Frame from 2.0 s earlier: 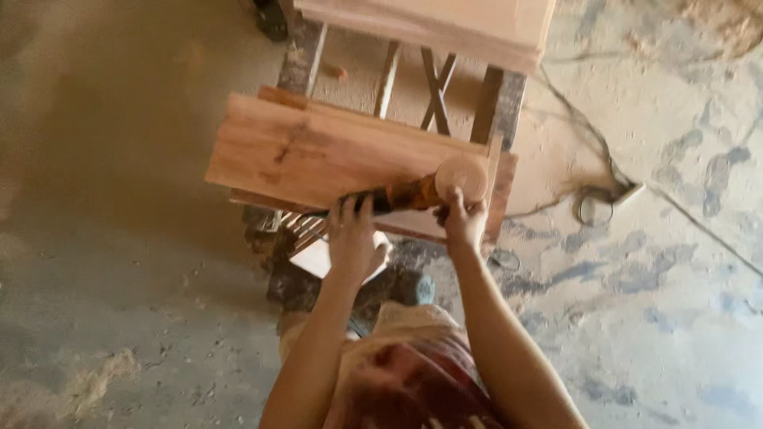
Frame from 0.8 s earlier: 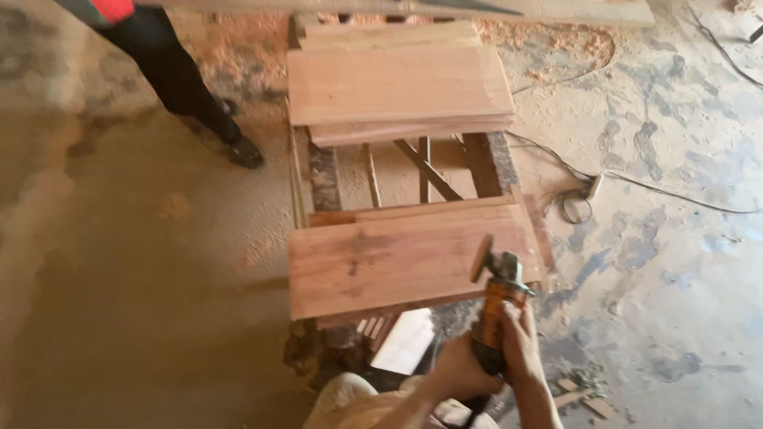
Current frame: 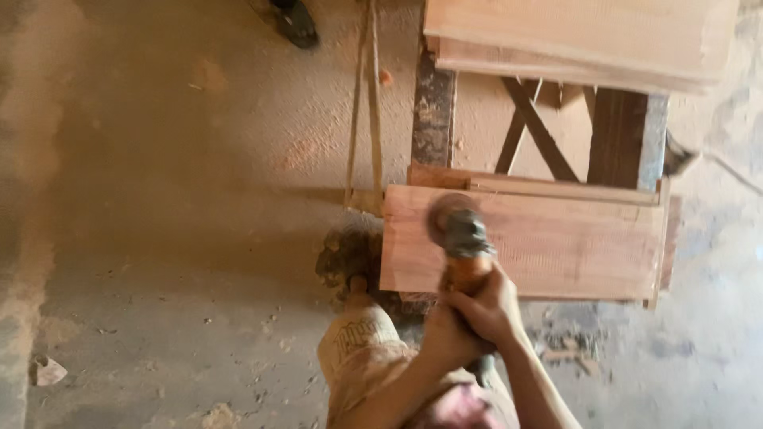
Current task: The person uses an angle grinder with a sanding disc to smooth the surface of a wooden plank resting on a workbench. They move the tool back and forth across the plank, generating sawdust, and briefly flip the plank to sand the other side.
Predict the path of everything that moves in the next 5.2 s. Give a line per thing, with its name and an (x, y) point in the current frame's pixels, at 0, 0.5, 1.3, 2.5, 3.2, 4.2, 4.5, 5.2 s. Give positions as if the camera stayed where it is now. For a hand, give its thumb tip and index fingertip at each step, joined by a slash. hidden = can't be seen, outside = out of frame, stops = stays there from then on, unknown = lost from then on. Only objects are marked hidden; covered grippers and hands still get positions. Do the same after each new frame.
orange angle grinder with sanding disc: (469, 265) (472, 267) (496, 263) (612, 291) (550, 279) (369, 255) (368, 284) (577, 304)
left hand: (503, 333)/(468, 286) (496, 351)/(479, 304) (502, 348)/(491, 314) (632, 367)/(601, 321) (562, 359)/(540, 309) (412, 325)/(393, 291) (426, 350)/(406, 320) (600, 382)/(576, 344)
right hand: (446, 293)/(467, 262) (447, 286)/(474, 260) (469, 274)/(489, 265) (597, 300)/(614, 283) (532, 286)/(546, 271) (344, 276)/(364, 241) (354, 304)/(375, 270) (561, 317)/(574, 302)

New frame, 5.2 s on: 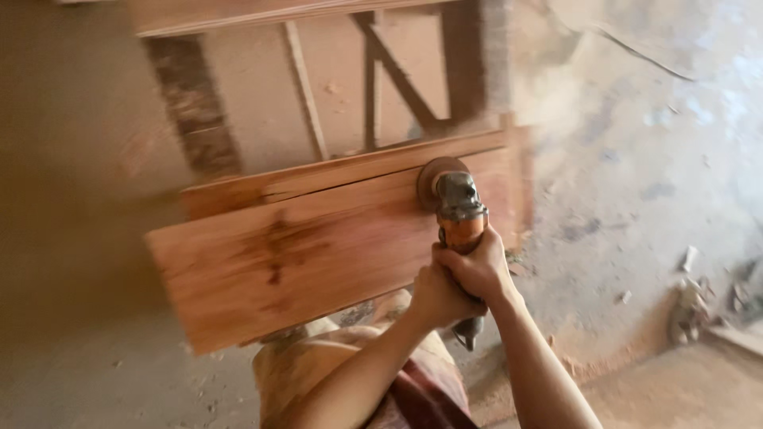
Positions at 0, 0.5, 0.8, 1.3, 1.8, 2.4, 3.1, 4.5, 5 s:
orange angle grinder with sanding disc: (461, 230) (497, 217) (342, 244) (251, 264) (407, 218) (521, 189) (205, 286) (472, 243) (509, 218)
left hand: (487, 305)/(468, 269) (487, 291)/(465, 247) (379, 317)/(358, 267) (309, 335)/(290, 286) (430, 301)/(404, 255) (520, 268)/(494, 216) (275, 357)/(262, 311) (481, 317)/(471, 285) (506, 283)/(491, 249)
right hand: (440, 250)/(457, 228) (465, 226)/(477, 229) (314, 263)/(340, 232) (226, 297)/(251, 250) (380, 244)/(400, 230) (496, 198)/(504, 202) (185, 316)/(218, 279) (457, 256)/(473, 238) (486, 225)/(501, 215)

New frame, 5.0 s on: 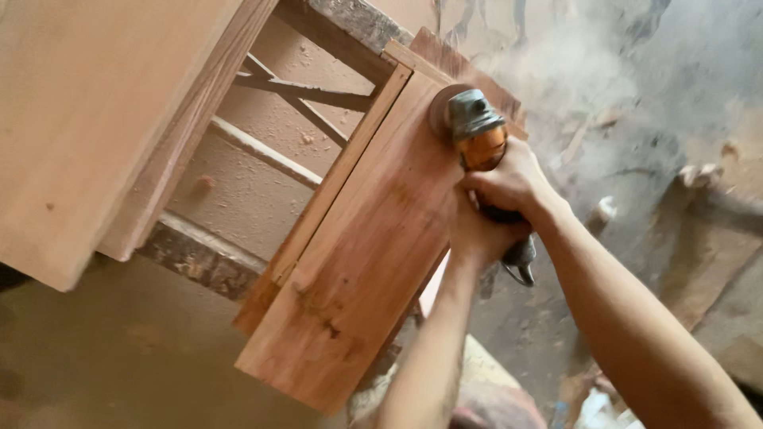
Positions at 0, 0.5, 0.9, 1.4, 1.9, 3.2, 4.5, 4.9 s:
orange angle grinder with sanding disc: (483, 148) (431, 226) (482, 130) (467, 200) (436, 196) (331, 345) (346, 354) (419, 275)
left hand: (533, 220)/(495, 190) (538, 278)/(504, 248) (519, 216)/(491, 189) (541, 247)/(515, 225) (503, 225)/(487, 206) (403, 372)/(371, 344) (424, 392)/(388, 357) (492, 321)/(433, 287)
right hand: (465, 182)/(475, 150) (437, 258)/(440, 224) (459, 162)/(475, 144) (456, 226)/(462, 190) (438, 226)/(441, 189) (317, 387)/(317, 340) (340, 402)/(337, 358) (408, 312)/(410, 283)

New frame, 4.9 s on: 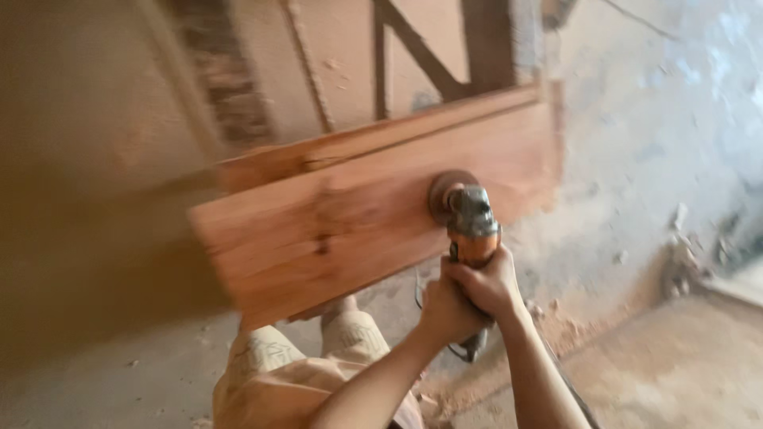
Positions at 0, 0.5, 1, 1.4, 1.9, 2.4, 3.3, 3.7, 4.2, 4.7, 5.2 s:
orange angle grinder with sanding disc: (473, 245) (561, 207) (399, 244) (281, 267) (426, 248) (558, 205) (341, 261) (297, 291) (416, 292) (549, 251) (498, 244)
left hand: (499, 308)/(462, 263) (551, 282)/(525, 225) (422, 316)/(385, 264) (341, 321)/(317, 288) (447, 319)/(411, 271) (556, 281)/(528, 228) (375, 329)/(356, 298) (343, 344)/(316, 300) (447, 353)/(425, 323) (555, 317)/(530, 276) (509, 320)/(488, 279)
right hand: (449, 262)/(459, 247) (532, 217)/(542, 223) (373, 270)/(387, 251) (244, 306)/(260, 255) (398, 272)/(413, 265) (531, 219)/(540, 224) (305, 291)/(328, 263) (264, 316)/(288, 280) (389, 317)/(405, 288) (526, 266)/(534, 258) (478, 264)/(485, 255)

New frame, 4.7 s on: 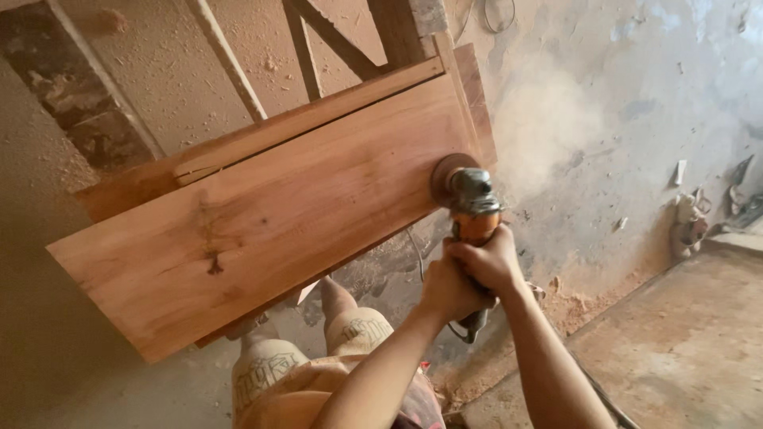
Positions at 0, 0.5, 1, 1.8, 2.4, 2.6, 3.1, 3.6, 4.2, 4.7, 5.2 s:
orange angle grinder with sanding disc: (476, 224) (407, 229) (200, 289) (343, 270) (475, 203) (457, 212) (243, 286) (168, 325) (434, 220) (425, 199) (434, 206)
left hand: (493, 296)/(464, 254) (432, 310)/(413, 268) (255, 363)/(229, 317) (380, 343)/(341, 297) (487, 282)/(453, 227) (461, 294)/(431, 242) (294, 358)/(270, 312) (273, 362)/(250, 324) (460, 285)/(435, 252) (468, 272)/(448, 241) (458, 278)/(443, 243)
right hand: (450, 246)/(462, 234) (385, 255)/(395, 244) (171, 330)/(192, 298) (312, 304)/(331, 276) (450, 218)/(461, 217) (428, 230)/(440, 225) (212, 322)/(237, 279) (152, 367)/(183, 311) (411, 239)/(423, 219) (421, 213)/(433, 188) (426, 219)/(437, 193)

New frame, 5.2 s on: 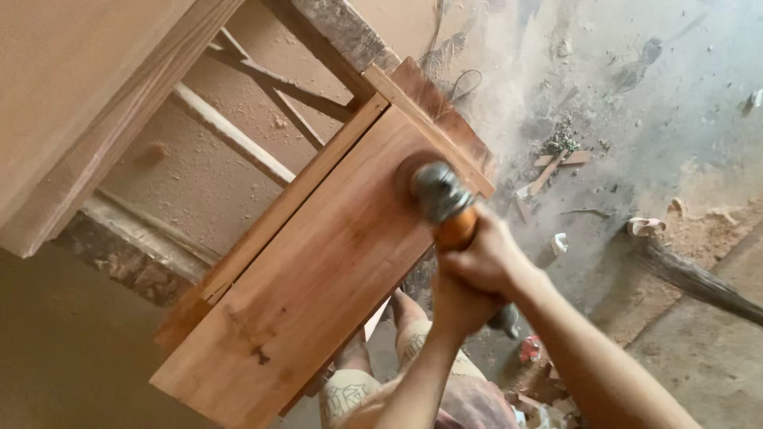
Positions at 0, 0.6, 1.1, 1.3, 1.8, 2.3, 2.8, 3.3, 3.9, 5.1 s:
orange angle grinder with sanding disc: (453, 224) (441, 239) (316, 397) (291, 423) (321, 390) (354, 381) (494, 260) (485, 257) (304, 421) (205, 403)
left hand: (508, 289)/(480, 253) (495, 307)/(457, 262) outside/(348, 393) outside/(331, 413) outside/(360, 402) outside/(384, 389) (541, 333)/(489, 281) (520, 331)/(490, 291) outside/(321, 412) (223, 384)/(220, 355)
right hand: (444, 252)/(449, 212) (426, 267)/(436, 229) outside/(310, 388) outside/(283, 417) outside/(316, 406) (338, 422)/(344, 381) (477, 289)/(482, 267) (463, 291)/(471, 265) outside/(293, 413) outside/(197, 402)

